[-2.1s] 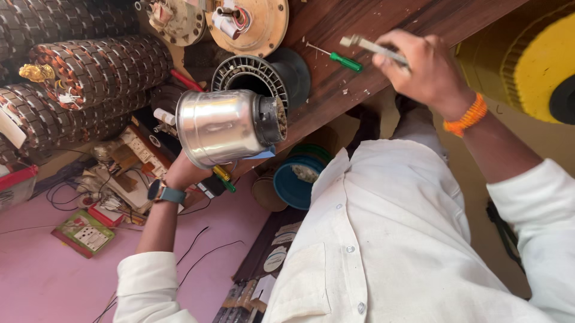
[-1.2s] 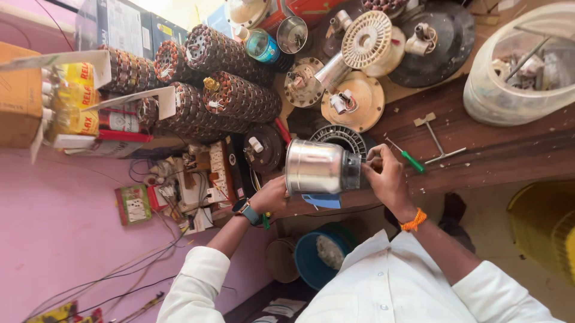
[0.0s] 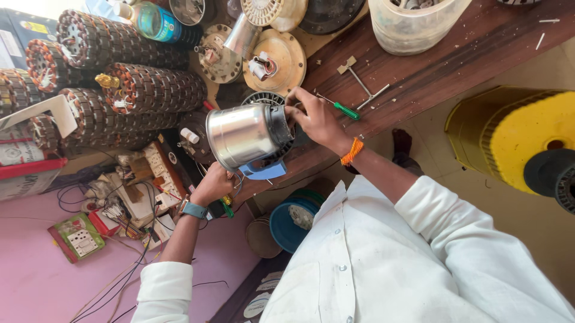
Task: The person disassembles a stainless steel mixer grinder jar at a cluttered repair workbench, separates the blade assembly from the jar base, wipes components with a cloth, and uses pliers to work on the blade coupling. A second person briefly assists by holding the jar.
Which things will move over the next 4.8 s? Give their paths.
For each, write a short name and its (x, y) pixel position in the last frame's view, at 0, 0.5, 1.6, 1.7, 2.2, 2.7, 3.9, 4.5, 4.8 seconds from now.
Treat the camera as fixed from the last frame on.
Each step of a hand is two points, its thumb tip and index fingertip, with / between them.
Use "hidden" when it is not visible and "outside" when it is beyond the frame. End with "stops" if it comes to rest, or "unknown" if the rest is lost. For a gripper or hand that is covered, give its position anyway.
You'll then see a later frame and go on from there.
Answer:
stainless steel mixer jar with blue handle: (247, 135) (247, 136) (246, 133) (248, 132) (249, 132) (243, 134) (221, 154) (230, 145) (235, 142)
left hand: (234, 179)/(243, 166) (235, 178)/(245, 161) (235, 174)/(237, 165) (236, 174)/(244, 162) (237, 174)/(244, 163) (232, 177)/(243, 161) (218, 201)/(219, 190) (229, 187)/(232, 172) (233, 185)/(236, 171)
right hand: (285, 109)/(290, 103) (288, 123)/(294, 107) (284, 111)/(294, 116) (288, 110)/(293, 107) (284, 109)/(287, 106) (288, 128)/(282, 106) (274, 126)/(276, 112) (279, 135)/(278, 117) (282, 122)/(284, 111)

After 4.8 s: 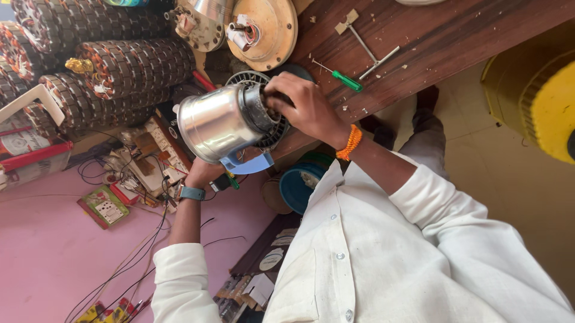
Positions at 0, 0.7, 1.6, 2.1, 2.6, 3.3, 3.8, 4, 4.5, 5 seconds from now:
stainless steel mixer jar with blue handle: (225, 122) (240, 118) (248, 114) (249, 111) (249, 108) (262, 124) (264, 97) (262, 74) outside (571, 125)
pliers with worn red handles: hidden hidden (237, 154) (239, 151) (238, 149) (247, 147) (262, 134) (247, 140) (313, 137) (359, 52)
steel mixer blade: hidden hidden hidden hidden hidden hidden hidden hidden (443, 34) (539, 121)
left hand: (233, 161)/(234, 146) (240, 153)/(244, 139) (237, 157)/(248, 136) (240, 155)/(247, 136) (238, 154)/(245, 130) (246, 154)/(249, 133) (260, 155)/(255, 152) (250, 166)/(244, 161) (311, 173)/(310, 159) (380, 61)/(375, 59)
right hand: (267, 104)/(268, 91) (285, 95)/(276, 82) (283, 105)/(279, 85) (286, 103)/(277, 83) (289, 96)/(282, 78) (289, 101)/(276, 62) (288, 111)/(281, 42) (301, 84)/(291, 32) (465, 31)/(440, 2) outside

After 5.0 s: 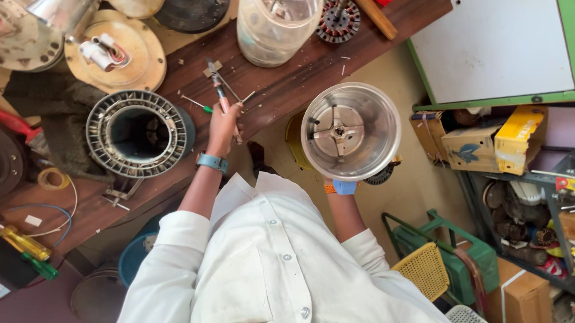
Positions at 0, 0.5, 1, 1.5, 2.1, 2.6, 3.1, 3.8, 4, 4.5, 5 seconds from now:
stainless steel mixer jar with blue handle: (351, 132) (327, 123) (295, 115) (376, 122) (335, 118) (305, 119) (312, 127) (288, 134) (284, 133) (269, 135) (333, 110)
pliers with worn red handles: (222, 95) (224, 69) stops
steel mixer blade: (340, 131) (329, 122) (288, 114) (213, 98) (249, 95) stops
left hand: (241, 101)/(234, 102) (227, 90)/(217, 75) (307, 128)/(296, 120) (228, 111)/(206, 90) (257, 102)/(238, 99) (298, 130)/(303, 112) (310, 130)/(308, 125) (289, 142)/(288, 131) (282, 136)/(275, 130) (253, 127)/(267, 123) (236, 86)/(219, 81)
right hand: (362, 128)/(347, 107) (343, 118)/(330, 97) (327, 120)/(331, 86) (371, 118)/(359, 101) (337, 119)/(324, 104) (330, 116)/(321, 99) (335, 128)/(321, 106) (321, 127)/(311, 108) (323, 146)/(317, 102) (310, 140)/(301, 102) (362, 123)/(358, 105)

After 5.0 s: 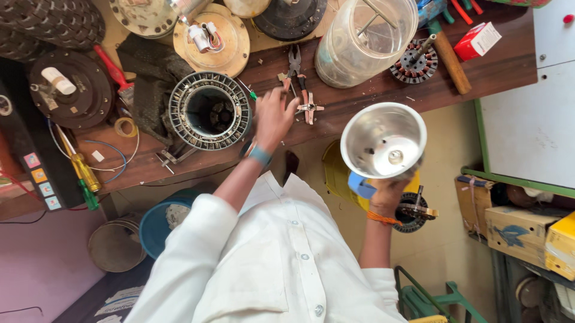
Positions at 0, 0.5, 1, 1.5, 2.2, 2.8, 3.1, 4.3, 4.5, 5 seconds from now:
stainless steel mixer jar with blue handle: (384, 144) (411, 150) (430, 141) (426, 138) (431, 139) (430, 140) (393, 129) (331, 117) (324, 118) (316, 117)
pliers with worn red handles: (297, 78) (297, 78) (297, 78) (297, 78) (297, 71) (288, 98) (313, 123) (230, 136) (220, 141) (213, 152)
steel mixer blade: (310, 108) (297, 96) (284, 85) (282, 87) (253, 68) stops
left hand: (301, 95)/(287, 87) (305, 82)/(279, 61) (286, 78)/(281, 72) (288, 95)/(275, 82) (303, 100)/(277, 68) (302, 112)/(304, 109) (285, 153)/(286, 90) (242, 158)/(237, 102) (241, 165)/(227, 110) (227, 163)/(209, 124)
right hand: (409, 165)/(410, 146) (419, 176)/(421, 156) (433, 172)/(433, 150) (431, 172)/(427, 147) (434, 172)/(427, 147) (440, 162)/(428, 140) (406, 136)/(403, 118) (327, 149)/(311, 114) (323, 152)/(308, 114) (327, 163)/(313, 117)

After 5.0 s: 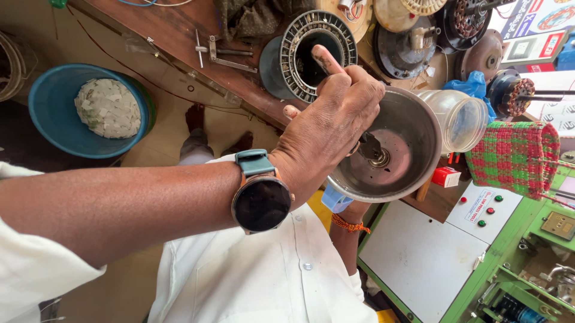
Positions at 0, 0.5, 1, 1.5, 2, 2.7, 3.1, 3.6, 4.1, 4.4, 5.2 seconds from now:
stainless steel mixer jar with blue handle: (386, 145) (341, 117) (283, 38) (294, 48) (296, 52) (302, 72) (280, 54) (276, 47) (241, 23) (199, 18) (165, 42)
metal T-handle coupler wrench: (353, 100) (353, 100) (353, 100) (353, 100) (353, 100) (353, 100) (336, 102) (326, 113) (321, 135) (326, 126) (303, 121)
pliers with worn red handles: (351, 108) (292, 63) hidden hidden hidden hidden hidden hidden hidden hidden hidden
left hand: (329, 121)/(357, 80) (283, 78)/(288, 66) (249, 37)/(263, 23) (243, 39)/(263, 13) (245, 46)/(260, 18) (251, 47)/(269, 27) (246, 64)/(251, 24) (221, 55)/(245, 28) (209, 41)/(219, 26) (172, 12)/outside (158, 4)/outside
right hand: (370, 186)/(374, 141) (380, 166)/(383, 127) (379, 129)/(361, 110) (331, 97)/(346, 82) (347, 90)/(343, 88) (337, 122)/(321, 127) (324, 121)/(331, 121) (292, 147)/(315, 116) (314, 142)/(319, 142) (323, 140)/(325, 132) (297, 134)/(305, 140)

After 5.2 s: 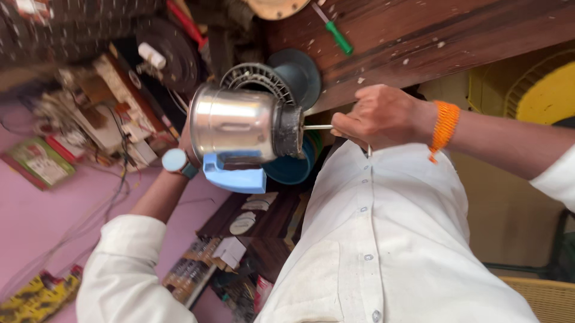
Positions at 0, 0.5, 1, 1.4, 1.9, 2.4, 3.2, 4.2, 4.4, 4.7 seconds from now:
stainless steel mixer jar with blue handle: (244, 130) (271, 124) (257, 86) (270, 66) (330, 21) outside (462, 156) outside outside outside
metal T-handle coupler wrench: (320, 127) (372, 95) outside stops
left hand: (221, 125)/(216, 104) (242, 133)/(239, 116) (300, 119)/(290, 105) (319, 116)/(306, 99) (380, 73)/(374, 53) (266, 179)/(287, 163) (367, 285)/(275, 155) (426, 44)/(414, 3) (415, 76)/(409, 13) (435, 149)/(450, 99)
right hand: (335, 134)/(353, 126) (392, 100)/(393, 112) (351, 121)/(348, 50) (299, 162)/(288, 127) (345, 108)/(333, 86) (446, 50)/(462, 24) (472, 85)/(491, 67) outside outside (548, 127)/outside

